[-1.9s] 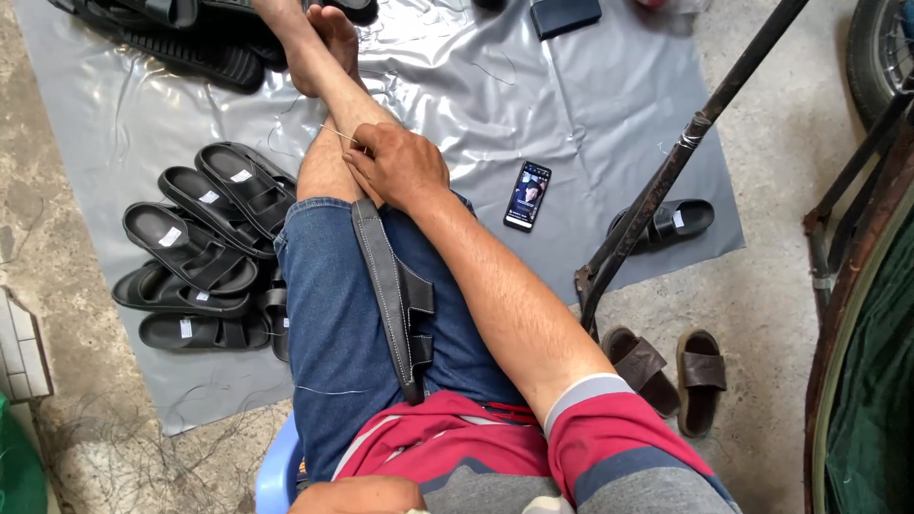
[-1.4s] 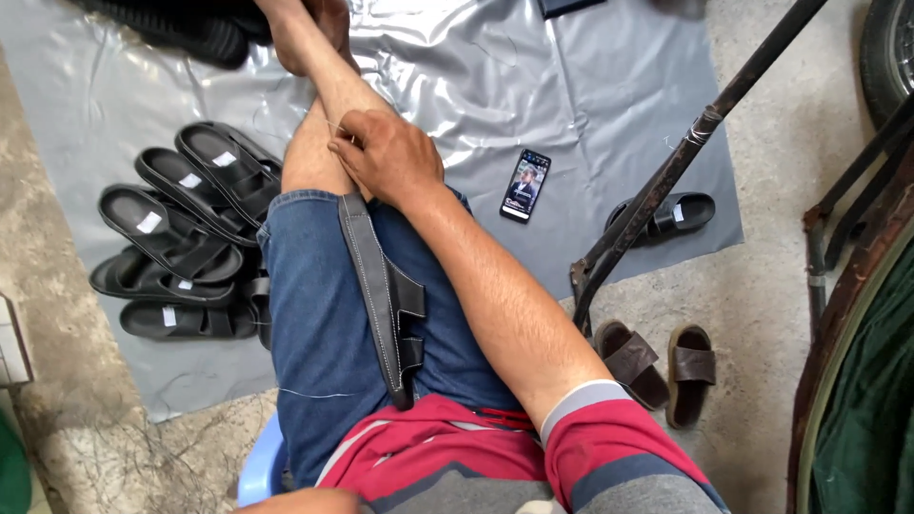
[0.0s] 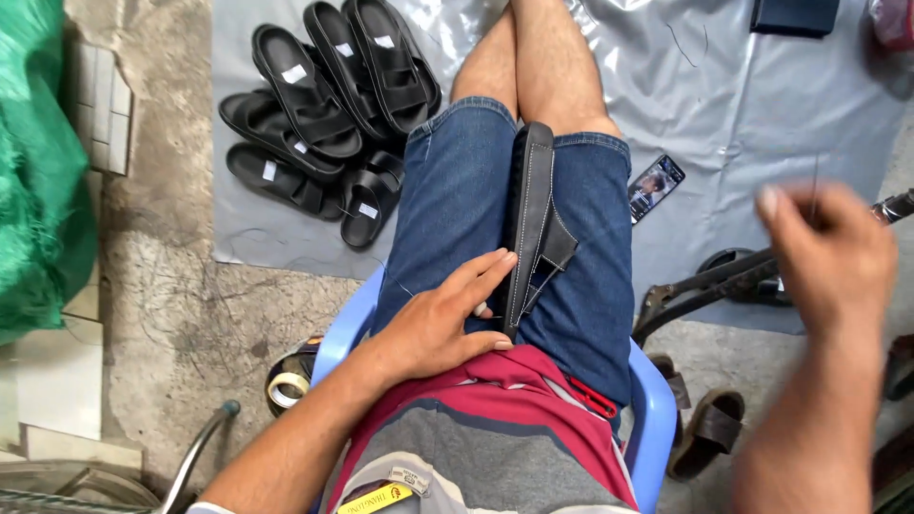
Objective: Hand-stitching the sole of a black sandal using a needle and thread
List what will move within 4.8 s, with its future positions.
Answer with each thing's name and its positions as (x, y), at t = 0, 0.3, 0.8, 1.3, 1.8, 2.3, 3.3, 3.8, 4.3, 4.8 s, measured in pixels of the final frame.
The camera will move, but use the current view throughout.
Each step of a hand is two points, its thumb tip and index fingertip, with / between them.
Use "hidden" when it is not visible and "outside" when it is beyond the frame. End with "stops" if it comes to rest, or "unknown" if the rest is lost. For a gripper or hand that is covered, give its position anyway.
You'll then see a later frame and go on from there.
stitching awl: (814, 203) (716, 241) (555, 304) (540, 315) (543, 317) (539, 317) (532, 317) (554, 319) (577, 322) (601, 324)
thin stitching thread: hidden (546, 315) (546, 315) (546, 315) hidden hidden (494, 328) (547, 319) (610, 309) (573, 331)
left hand: (506, 349)/(513, 258) (510, 347)/(514, 256) (523, 350)/(525, 265) (519, 346)/(523, 264) (523, 347)/(526, 265) (530, 342)/(531, 260) (490, 329)/(494, 310) (509, 332)/(521, 318) (493, 327)/(544, 283) (550, 347)/(554, 304)
right hand: (753, 202)/(760, 212) (606, 315)/(602, 282) (570, 343)/(550, 309) (570, 336)/(540, 320) (577, 343)/(540, 323) (566, 337)/(540, 314) (550, 331)/(536, 311) (552, 331)/(528, 309) (563, 341)/(536, 309) (616, 354)/(593, 302)

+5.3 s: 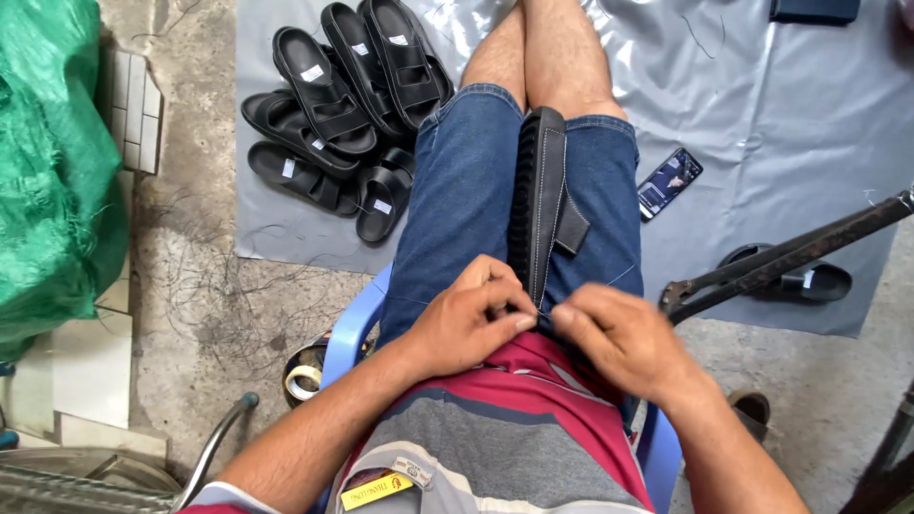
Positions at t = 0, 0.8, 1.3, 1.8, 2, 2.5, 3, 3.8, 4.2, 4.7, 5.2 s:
stitching awl: hidden hidden (565, 336) (565, 292) (569, 289) (567, 288) (567, 304) (548, 296) stops
left hand: (528, 316)/(534, 309) (516, 332)/(527, 328) (516, 333)/(525, 325) (511, 331)/(522, 323) (496, 321)/(520, 287) (473, 335)/(495, 333) (496, 311)/(518, 277) (525, 315)/(531, 241) (524, 315)/(530, 242) (525, 317)/(529, 245) (532, 314)/(533, 243)
right hand: (552, 315)/(550, 326) (592, 309)/(579, 293) (541, 337)/(535, 326) (540, 287)/(537, 280) (542, 285)/(541, 277) (541, 286)/(542, 277) (548, 301)/(544, 291) (579, 309)/(545, 295) (582, 309)/(545, 294) (586, 314)/(543, 294) (574, 313)/(541, 293)

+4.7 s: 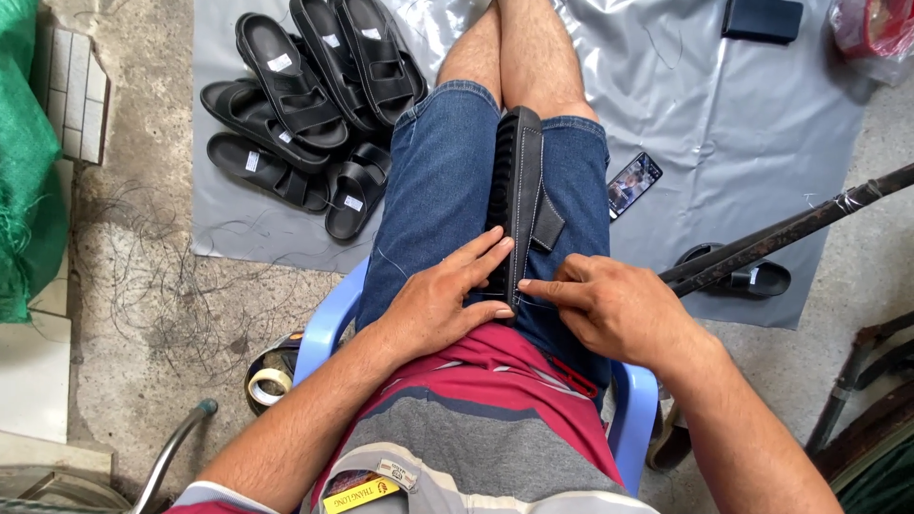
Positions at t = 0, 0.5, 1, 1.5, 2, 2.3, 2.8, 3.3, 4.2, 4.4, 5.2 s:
stitching awl: (528, 294) (534, 292) (540, 290) (531, 290) (522, 290) (537, 290) (562, 291) (594, 293) (543, 285) (543, 285) (522, 285)
thin stitching thread: (534, 303) hidden hidden hidden hidden (547, 287) (546, 293) (508, 291) hidden hidden (498, 293)
left hand: (507, 311)/(511, 240) (514, 308)/(514, 239) (517, 312)/(517, 243) (494, 307)/(501, 295) (490, 304)/(513, 259) (481, 293)/(522, 252) (524, 295)/(529, 286) (502, 324)/(509, 316) (461, 303)/(482, 277) (488, 314)/(494, 263) (483, 295)/(487, 233)
right hand: (565, 308)/(525, 288) (553, 307)/(522, 288) (539, 297)/(530, 285) (537, 300)/(518, 281) (538, 305)/(517, 263) (602, 312)/(567, 248) (557, 314)/(550, 268) (573, 294)/(570, 297) (516, 278)/(513, 269) (518, 277)/(515, 273) (554, 300)/(522, 286)

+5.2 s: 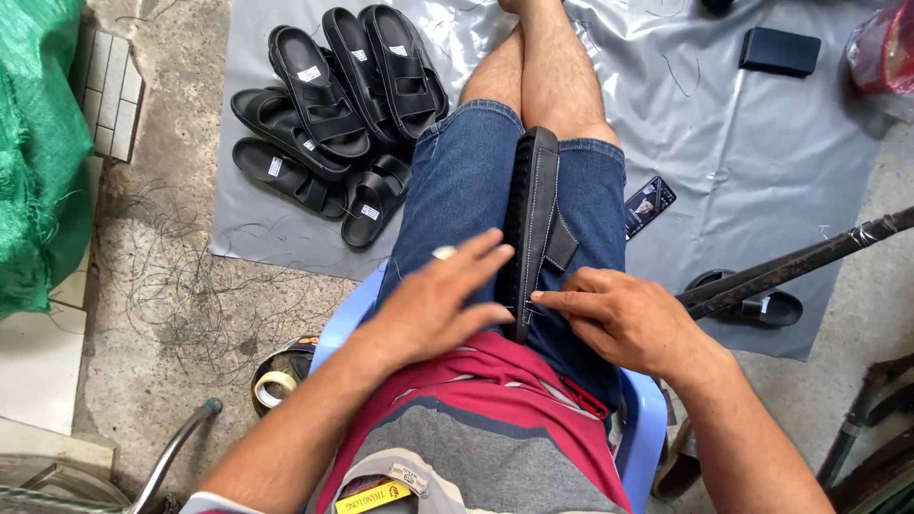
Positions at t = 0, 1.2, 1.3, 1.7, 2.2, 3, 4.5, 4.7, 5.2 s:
stitching awl: (540, 301) hidden hidden (542, 302) (562, 295) (596, 283) (554, 311) (556, 308) (562, 299)
thin stitching thread: (517, 307) hidden hidden hidden hidden (558, 298) (518, 299) (559, 319) (507, 302)
left hand: (502, 309)/(508, 248) (521, 322)/(524, 248) (521, 321)/(523, 248) (526, 319)/(526, 245) (500, 320)/(510, 315) (506, 309)/(538, 271) (518, 330)/(526, 321) (514, 330)/(522, 325) (488, 319)/(493, 321)
right hand: (571, 317)/(539, 301) (563, 320)/(533, 299) (560, 318)/(531, 299) (545, 306)/(534, 298) (548, 308)/(528, 289) (621, 308)/(591, 269) (542, 317)/(544, 313) (648, 277)/(642, 282) (544, 297)/(538, 291)

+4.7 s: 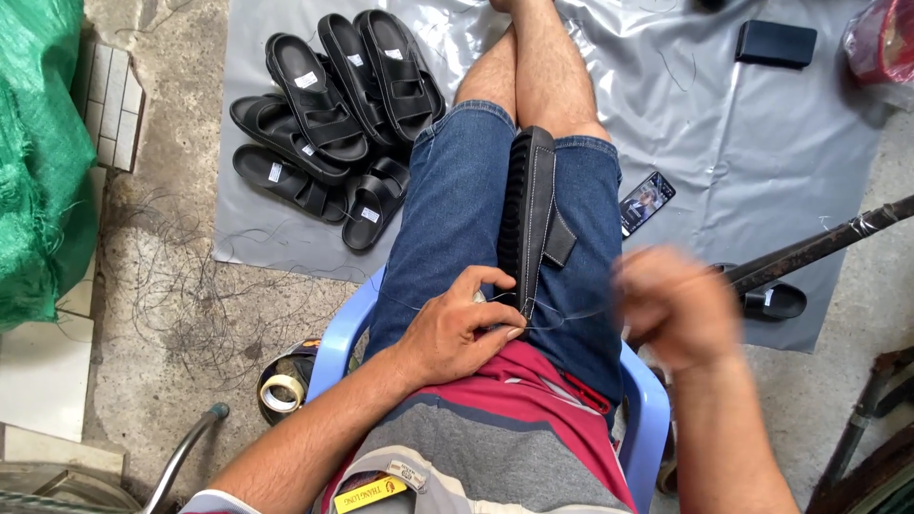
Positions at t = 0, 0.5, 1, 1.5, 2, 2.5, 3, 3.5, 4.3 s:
stitching awl: (554, 307) (559, 299) (562, 297) (544, 297) (540, 291) (546, 292) (552, 293) (528, 289) hidden
thin stitching thread: (557, 318) (504, 303) (481, 298) (461, 293) (504, 295) (503, 298) (502, 302) (501, 306) hidden
left hand: (512, 331)/(520, 325) (485, 320)/(491, 322) (505, 318)/(519, 273) (415, 249)/(406, 238) (522, 314)/(523, 244) (534, 315)/(532, 248) (541, 316)/(538, 247) (480, 322)/(485, 318) (501, 298)/(539, 262)
right hand: (643, 274)/(638, 280) (541, 297)/(535, 290) (535, 289)/(532, 283) (569, 306)/(548, 287) (575, 305)/(538, 288) (573, 313)/(540, 291) (553, 301)/(544, 291) (552, 304)/(534, 293) (598, 307)/(568, 279)

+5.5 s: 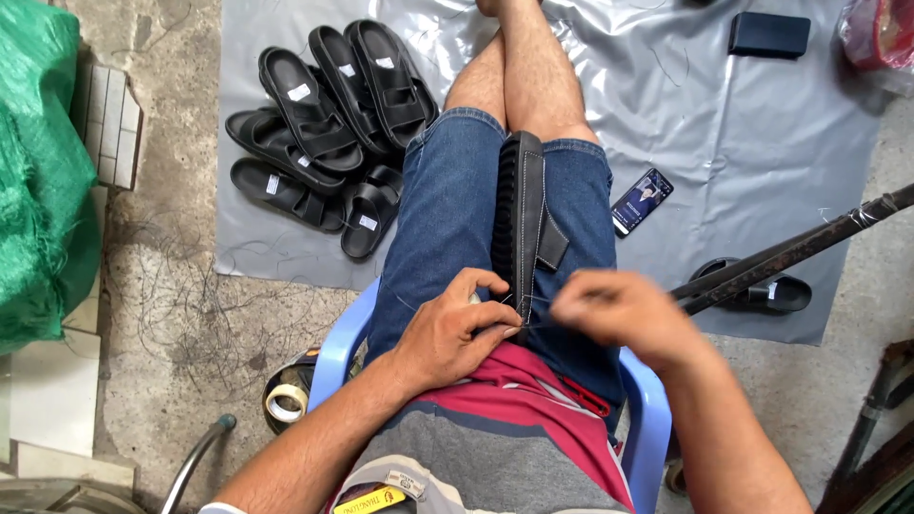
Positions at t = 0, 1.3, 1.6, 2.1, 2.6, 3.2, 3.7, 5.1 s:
stitching awl: (594, 298) (561, 293) (548, 283) (536, 288) (536, 289) (530, 287) (525, 286) (619, 282)
thin stitching thread: (526, 310) hidden (450, 295) (498, 294) (498, 294) (496, 299) (495, 303) (564, 282)
left hand: (508, 327)/(517, 322) (486, 303)/(509, 272) (394, 243)/(400, 238) (514, 310)/(514, 241) (514, 310)/(513, 243) (523, 310)/(517, 240) (472, 316)/(470, 315) (549, 315)/(545, 260)
right hand: (564, 304)/(559, 299) (535, 286)/(533, 281) (573, 298)/(549, 273) (570, 300)/(533, 284) (573, 307)/(533, 286) (552, 301)/(532, 286) (546, 297)/(531, 282) (590, 303)/(584, 252)

